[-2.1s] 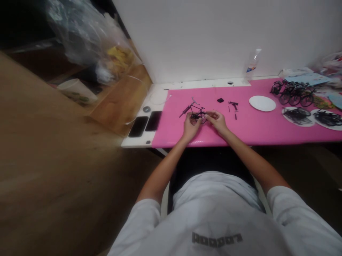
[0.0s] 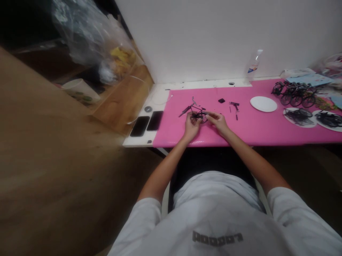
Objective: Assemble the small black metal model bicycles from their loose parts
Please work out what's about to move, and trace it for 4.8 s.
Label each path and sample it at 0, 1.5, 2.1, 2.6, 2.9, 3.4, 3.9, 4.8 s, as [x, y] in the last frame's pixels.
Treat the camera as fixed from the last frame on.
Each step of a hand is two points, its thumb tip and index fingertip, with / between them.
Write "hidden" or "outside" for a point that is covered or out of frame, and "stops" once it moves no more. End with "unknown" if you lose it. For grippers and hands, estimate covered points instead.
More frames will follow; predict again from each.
right hand: [205, 116]/[204, 112] [226, 111]/[223, 104] [215, 118]/[218, 106] [211, 116]/[211, 104] [218, 112]/[217, 104] [221, 113]/[218, 110] [216, 111]/[213, 107] [205, 119]/[207, 114]

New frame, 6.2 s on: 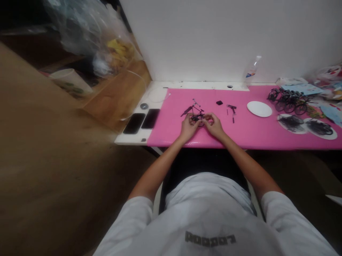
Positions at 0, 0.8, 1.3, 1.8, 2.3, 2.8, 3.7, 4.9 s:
right hand: [203, 120]/[204, 117] [202, 119]/[202, 124] stops

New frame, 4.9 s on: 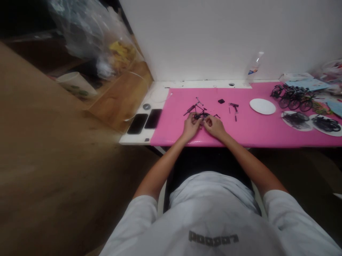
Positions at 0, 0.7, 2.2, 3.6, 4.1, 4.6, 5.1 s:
left hand: [202, 118]/[199, 114] [203, 118]/[199, 114] [202, 119]/[200, 117] [203, 120]/[199, 122] [203, 120]/[200, 122] [203, 120]/[199, 121] [201, 120]/[199, 119]

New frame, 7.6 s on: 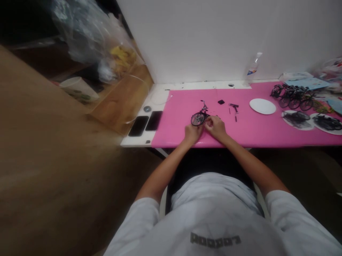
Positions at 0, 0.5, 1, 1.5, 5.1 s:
black metal model bicycle: [201, 115] [199, 116] [199, 114] [196, 111] [194, 113]
left hand: [202, 123]/[199, 126] [202, 122]/[199, 125] [201, 121]/[198, 126] [202, 118]/[198, 117] [200, 120]/[196, 120]

